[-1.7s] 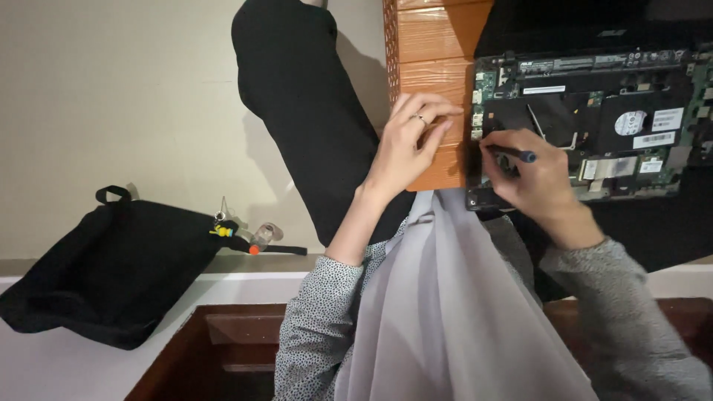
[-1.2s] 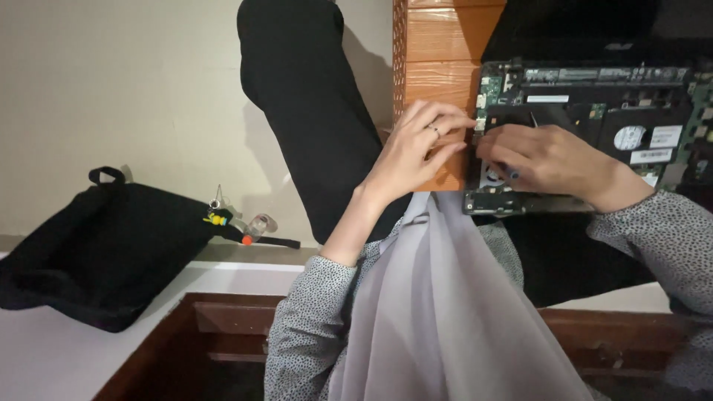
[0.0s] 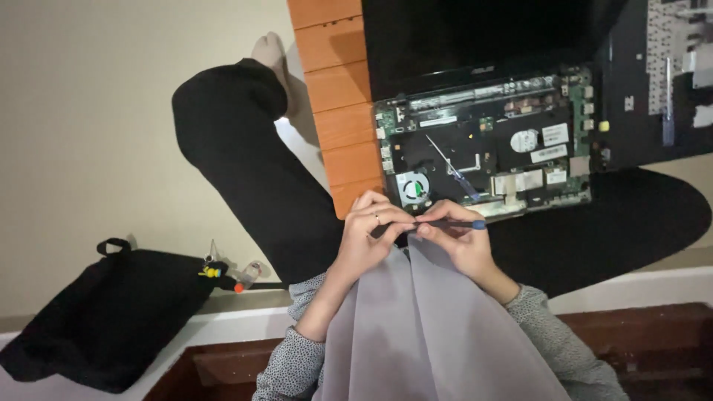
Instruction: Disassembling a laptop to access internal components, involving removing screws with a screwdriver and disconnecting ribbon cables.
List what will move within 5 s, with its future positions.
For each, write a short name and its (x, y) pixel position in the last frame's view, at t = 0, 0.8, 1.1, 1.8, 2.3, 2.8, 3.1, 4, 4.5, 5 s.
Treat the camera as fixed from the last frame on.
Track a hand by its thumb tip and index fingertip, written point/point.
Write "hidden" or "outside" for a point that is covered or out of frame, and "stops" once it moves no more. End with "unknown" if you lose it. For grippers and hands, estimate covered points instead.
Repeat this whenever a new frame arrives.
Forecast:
black precision screwdriver with blue cap: (452, 224) (520, 179) (525, 175) (496, 146) (496, 146) (496, 146) (496, 146) (552, 149) (516, 160) hidden
screwdriver with clear purple handle: (455, 170) (455, 170) (455, 170) (468, 180) (520, 166) (555, 185) (546, 194) (583, 185) (572, 188) (523, 144)
left hand: (413, 225)/(416, 225) (400, 173)/(395, 151) (399, 173)/(395, 154) (397, 173)/(393, 152) (392, 176)/(398, 123) (392, 155)/(396, 126) (411, 143)/(395, 139) (408, 135)/(404, 142) (421, 139)/(411, 138) (420, 140)/(410, 122)
right hand: (417, 231)/(422, 224) (516, 158)/(520, 139) (523, 175)/(533, 125) (464, 188)/(476, 182) (550, 164)/(550, 156) (530, 178)/(568, 175) (521, 187)/(549, 187) (538, 167)/(572, 173) (541, 166)/(560, 177) (518, 136)/(515, 134)

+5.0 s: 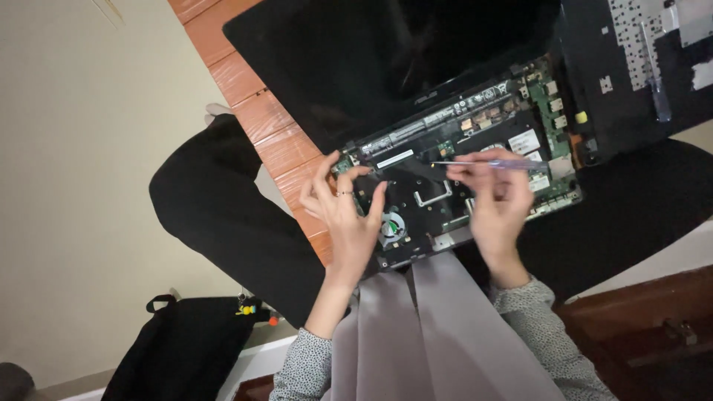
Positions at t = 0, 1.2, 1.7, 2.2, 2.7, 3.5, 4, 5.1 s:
screwdriver with clear purple handle: (492, 164) (452, 171) (456, 182) hidden hidden (440, 162) hidden hidden
left hand: (386, 181)/(370, 170) (395, 170)/(403, 154) (417, 168)/(417, 166) (400, 170)/(405, 166) (403, 176)/(409, 172) (284, 134)/(293, 111) (283, 132)/(293, 107) (276, 119)/(290, 124)
right hand: (484, 158)/(482, 153) (429, 160)/(435, 166) (426, 176)/(431, 177) (422, 186)/(441, 191) (427, 181)/(423, 185) (458, 188)/(453, 178) (448, 156)/(441, 148) (461, 163)/(452, 161)

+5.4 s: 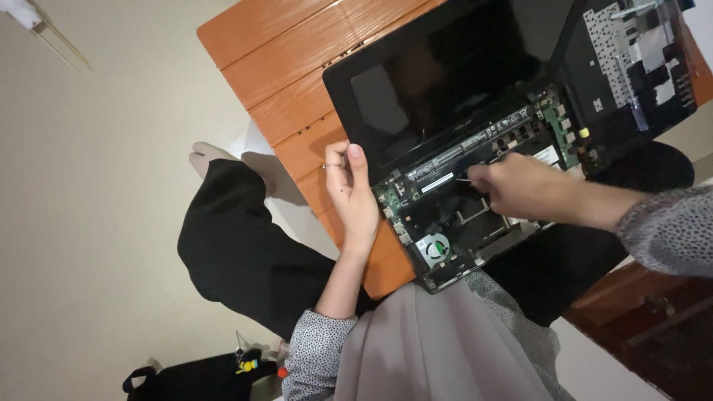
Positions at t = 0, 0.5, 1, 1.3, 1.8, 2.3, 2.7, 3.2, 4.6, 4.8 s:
right hand: (492, 200)/(481, 191) (488, 200)/(476, 189) (482, 180)/(482, 166) (500, 192)/(490, 179) (494, 178)/(487, 193) (482, 178)/(481, 192) (488, 171)/(485, 195) (469, 166)/(485, 172) (482, 178)/(481, 197) (476, 184)/(479, 201)

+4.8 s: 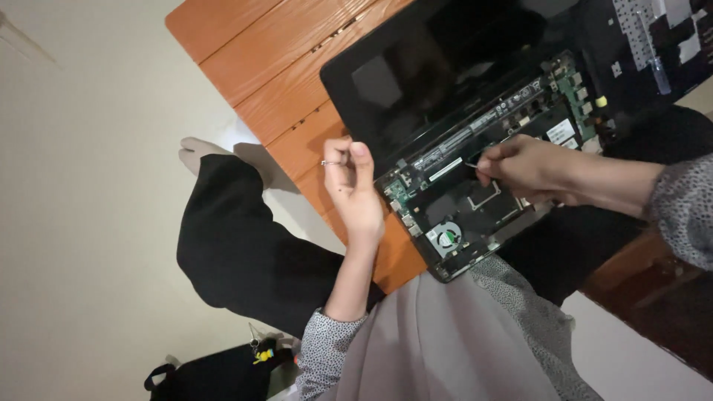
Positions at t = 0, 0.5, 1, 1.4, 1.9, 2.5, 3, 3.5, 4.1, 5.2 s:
screwdriver with clear purple handle: (479, 168) (475, 164) (479, 165) (483, 165) (481, 165) (484, 167) (478, 163) (472, 164) (482, 162) (498, 167)
right hand: (481, 166)/(484, 185) (481, 176)/(488, 172) (473, 176)/(484, 178) (504, 170)/(489, 184) (484, 163)/(480, 184) (488, 165)/(480, 185) (484, 163)/(484, 185) (478, 171)/(476, 170) (497, 162)/(489, 177) (465, 157)/(472, 148)

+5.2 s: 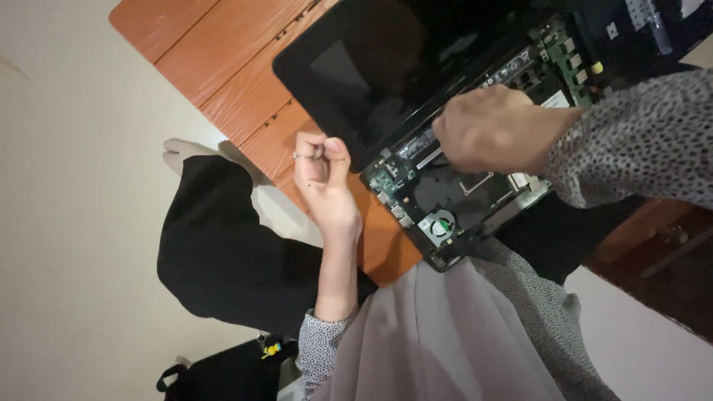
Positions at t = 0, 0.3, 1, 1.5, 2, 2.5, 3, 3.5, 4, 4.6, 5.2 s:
screwdriver with clear purple handle: (487, 149) (492, 152) (514, 175) (534, 196) (540, 196) (559, 145) (552, 144) (543, 150) (533, 166) (546, 158) (518, 179)
left hand: (334, 136)/(334, 147) (334, 134)/(337, 143) (318, 165)/(315, 153) (478, 181)/(492, 168) (468, 178)/(484, 170) (471, 172)/(473, 152) (468, 172)/(471, 154) (468, 172)/(471, 156) (468, 172)/(472, 157) (465, 172)/(469, 157) (477, 175)/(480, 162)
right hand: (450, 140)/(456, 130) (468, 158)/(466, 169) (505, 194)/(500, 172) (503, 195)/(489, 181) (491, 206)/(487, 192) (501, 136)/(503, 142) (500, 137)/(502, 141) (496, 140)/(495, 143) (490, 148)/(492, 147) (500, 142)/(492, 144) (484, 167)/(485, 164)

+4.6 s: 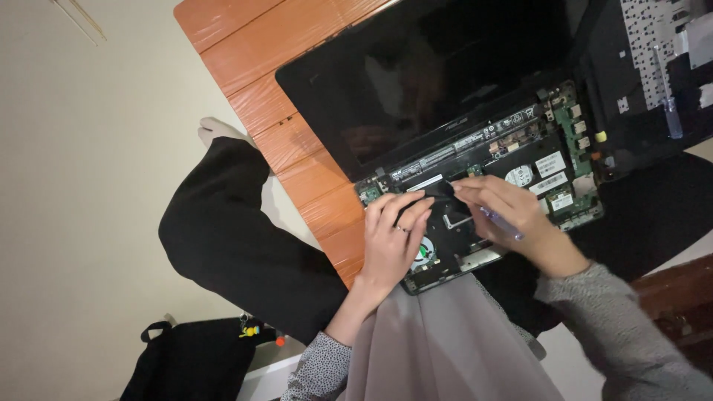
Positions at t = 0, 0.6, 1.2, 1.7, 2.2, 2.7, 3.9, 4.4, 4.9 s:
black precision screwdriver with blue cap: hidden hidden hidden hidden hidden hidden (532, 193) (514, 202) (506, 202)
screwdriver with clear purple handle: (490, 215) (470, 231) (472, 245) (517, 255) (643, 213) (490, 230) stops
left hand: (427, 211)/(432, 198) (441, 217)/(445, 205) (454, 206)/(447, 201) (448, 222)/(450, 213) (458, 224)/(462, 217) (465, 215)/(455, 220) (472, 227)/(466, 226) (461, 217)/(471, 207) (473, 194)/(487, 184)
right hand: (464, 190)/(457, 191) (451, 210)/(451, 208) (453, 211)/(455, 215) (490, 218)/(478, 203) (601, 183)/(626, 167) (513, 213)/(524, 199) (503, 204)/(521, 191) (494, 205)/(501, 200) (505, 198)/(493, 202)

